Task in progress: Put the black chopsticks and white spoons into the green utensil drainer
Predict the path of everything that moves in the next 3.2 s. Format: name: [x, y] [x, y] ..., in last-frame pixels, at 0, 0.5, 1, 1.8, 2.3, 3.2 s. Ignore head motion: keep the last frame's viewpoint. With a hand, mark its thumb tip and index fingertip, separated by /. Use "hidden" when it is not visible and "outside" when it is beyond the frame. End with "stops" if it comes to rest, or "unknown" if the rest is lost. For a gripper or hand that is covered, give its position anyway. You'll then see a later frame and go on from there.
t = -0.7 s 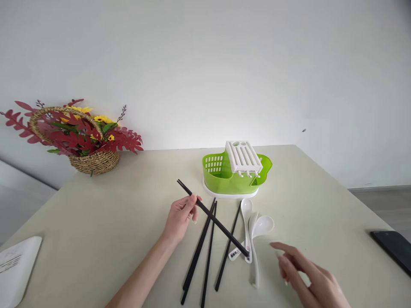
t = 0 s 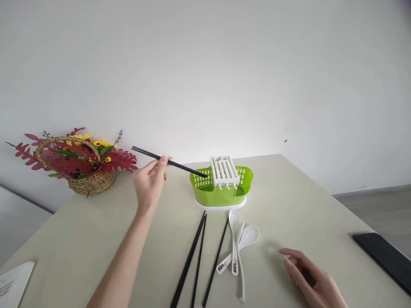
pair of black chopsticks: [170, 163] [203, 166] [205, 164] [210, 165] stops
left hand: [166, 156]/[170, 162] [207, 158]/[200, 171] [209, 157]/[204, 166] [180, 193]/[178, 199] [195, 235]/[193, 234] [192, 240]/[190, 232]

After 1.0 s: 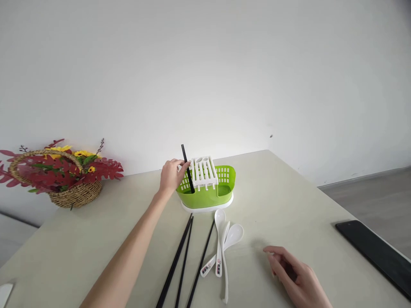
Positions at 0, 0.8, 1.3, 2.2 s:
left hand: [190, 161]/[188, 170] [163, 200]/[163, 206] [179, 242]/[179, 241] [176, 247]/[174, 239]

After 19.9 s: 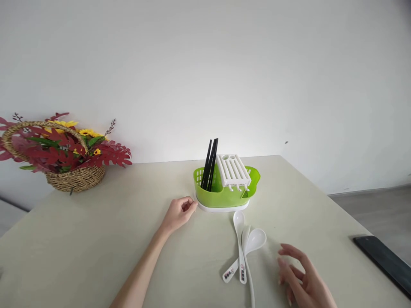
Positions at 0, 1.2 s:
left hand: [199, 203]/[191, 214] [207, 211]/[198, 221]

